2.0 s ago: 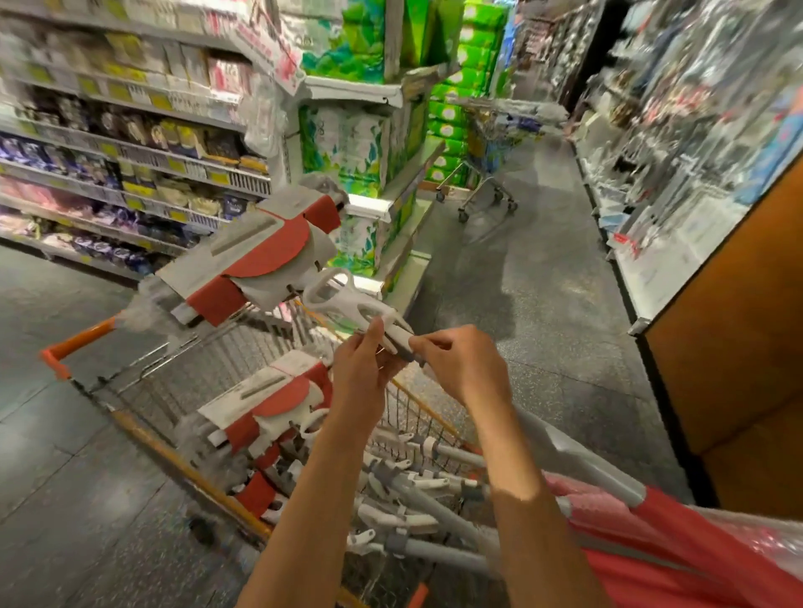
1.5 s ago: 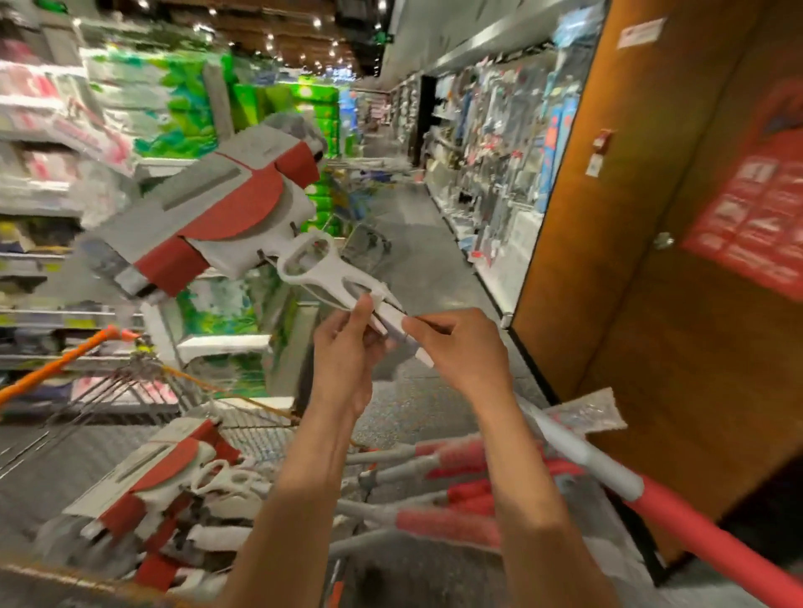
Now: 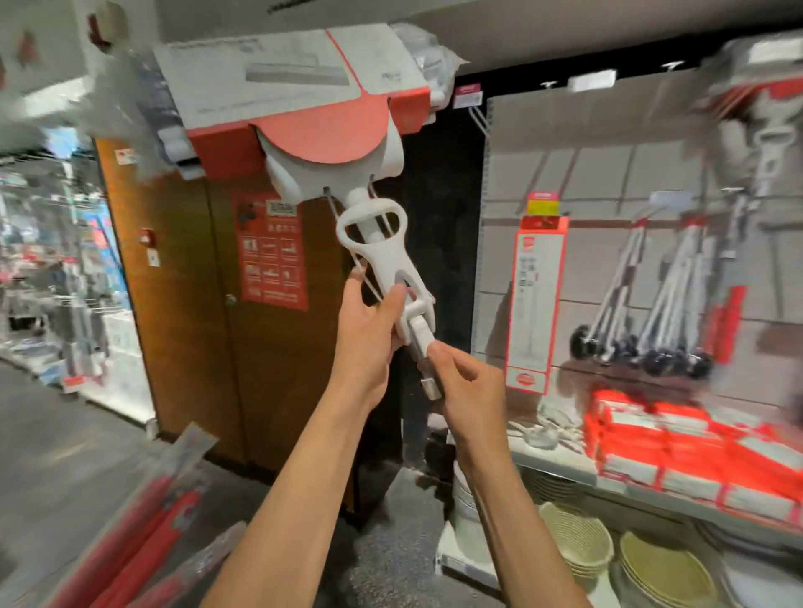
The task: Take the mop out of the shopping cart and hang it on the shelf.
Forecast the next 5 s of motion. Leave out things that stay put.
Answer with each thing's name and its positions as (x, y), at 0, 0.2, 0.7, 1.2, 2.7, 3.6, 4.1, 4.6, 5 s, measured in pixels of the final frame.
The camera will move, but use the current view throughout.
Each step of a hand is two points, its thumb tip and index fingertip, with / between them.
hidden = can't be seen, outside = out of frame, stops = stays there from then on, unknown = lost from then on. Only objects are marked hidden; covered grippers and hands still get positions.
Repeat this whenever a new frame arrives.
sponge mop with red and grey handle: (374, 232) (425, 228) (649, 230) outside outside outside outside outside outside
left hand: (401, 284)/(384, 262) (448, 290)/(427, 255) (665, 312)/(649, 268) outside outside outside outside outside outside
right hand: (429, 344)/(424, 338) (467, 364)/(462, 354) (742, 260)/(726, 243) outside outside outside outside outside outside

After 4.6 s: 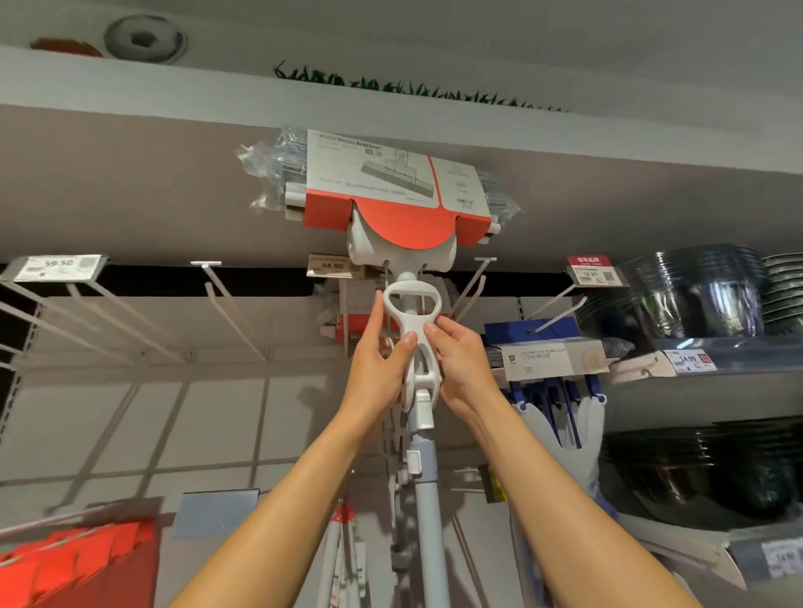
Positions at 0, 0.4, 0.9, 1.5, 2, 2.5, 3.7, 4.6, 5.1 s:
sponge mop with red and grey handle: (412, 305) (421, 312) (433, 315) (435, 323) (432, 332) (408, 352) (409, 370) (411, 373) (408, 383)
left hand: (411, 332)/(381, 286) (423, 339)/(394, 294) (439, 340)/(410, 293) (445, 345)/(419, 300) (433, 352)/(413, 313) (404, 371)/(405, 359) (411, 397)/(413, 383) (383, 359)/(413, 380) (369, 378)/(363, 350)
right hand: (423, 328)/(408, 321) (431, 333)/(417, 325) (442, 335)/(425, 330) (441, 343)/(422, 337) (439, 353)/(425, 351) (414, 373)/(404, 369) (431, 392)/(421, 384) (432, 355)/(409, 373) (420, 372)/(409, 358)

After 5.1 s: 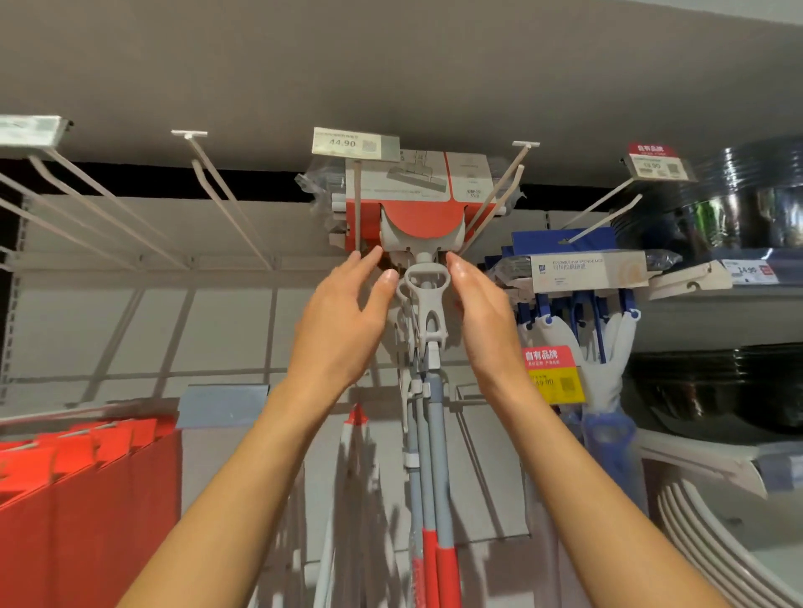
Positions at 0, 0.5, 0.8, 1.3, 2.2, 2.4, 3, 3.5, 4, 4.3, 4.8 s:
left hand: (388, 269)/(380, 241) (351, 447)/(330, 359) outside unknown
right hand: (450, 262)/(434, 252) (419, 442)/(430, 358) outside/(419, 575) unknown

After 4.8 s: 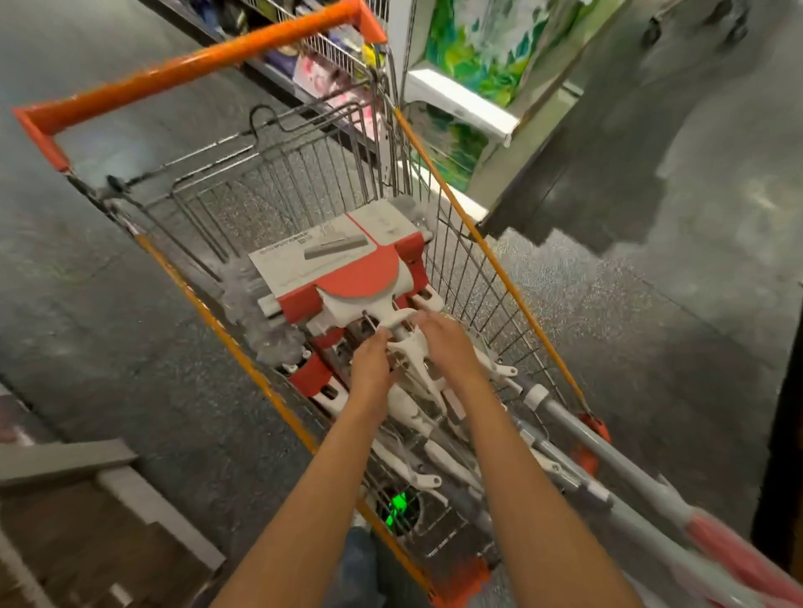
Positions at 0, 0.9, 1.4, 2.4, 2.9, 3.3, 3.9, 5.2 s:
sponge mop with red and grey handle: (399, 328) (425, 326) (550, 336) hidden hidden hidden hidden hidden
left hand: (383, 329)/(401, 333) (408, 339)/(428, 340) (553, 390)/(594, 394) unknown
right hand: (413, 310)/(407, 315) (453, 317)/(442, 311) (660, 372)/(639, 331) unknown

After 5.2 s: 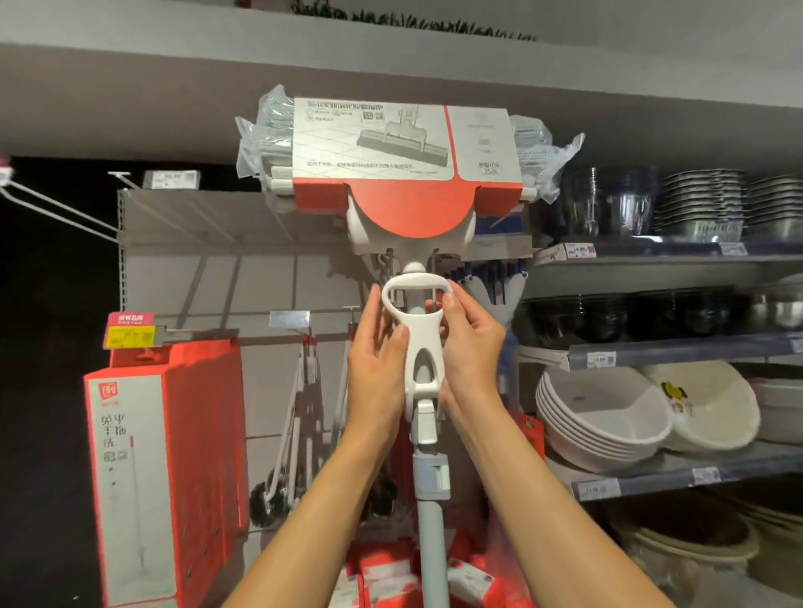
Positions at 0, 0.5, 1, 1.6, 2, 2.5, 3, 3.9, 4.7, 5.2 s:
sponge mop with red and grey handle: (415, 298) (404, 235) (407, 209) (412, 200) (414, 203) (411, 210) (402, 223) (395, 238) (396, 243) (402, 241)
left hand: (402, 327)/(380, 286) (396, 253)/(388, 221) (396, 219)/(386, 197) (408, 209)/(398, 190) (412, 210)/(404, 193) (407, 214)/(402, 197) (394, 231)/(395, 217) (387, 243)/(392, 234) (378, 237)/(399, 241) (384, 232)/(399, 232)
right hand: (443, 298)/(441, 283) (428, 236)/(421, 224) (423, 209)/(418, 203) (425, 204)/(424, 202) (424, 208)/(421, 209) (421, 215)/(418, 214) (413, 225)/(411, 222) (408, 240)/(405, 237) (414, 238)/(398, 243) (418, 233)/(399, 241)

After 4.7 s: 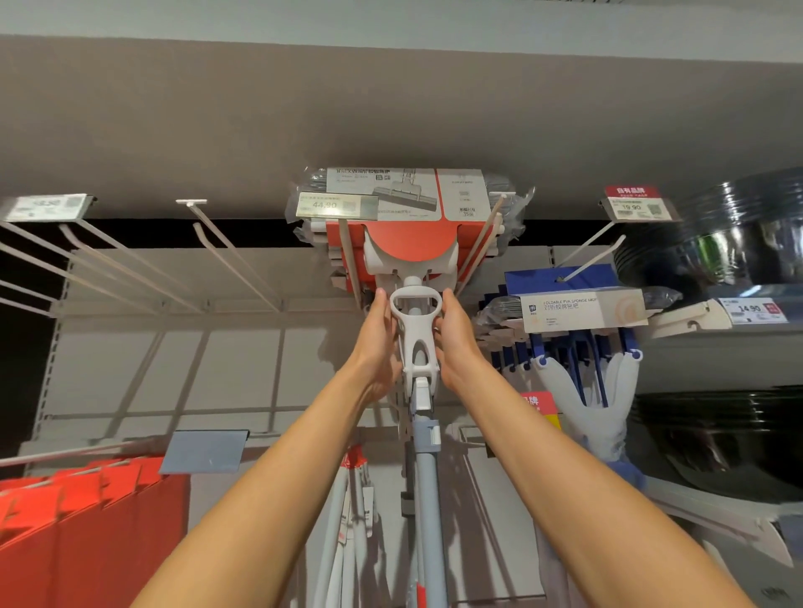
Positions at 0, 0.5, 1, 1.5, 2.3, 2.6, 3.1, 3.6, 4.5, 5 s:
left hand: (383, 295)/(420, 301) (392, 286)/(420, 287) (386, 292)/(404, 295) (398, 299)/(419, 292) (364, 594)/(322, 490) outside unknown
right hand: (446, 296)/(418, 305) (453, 288)/(420, 303) (449, 289)/(423, 304) (458, 295)/(436, 300) (424, 553)/(405, 476) outside unknown

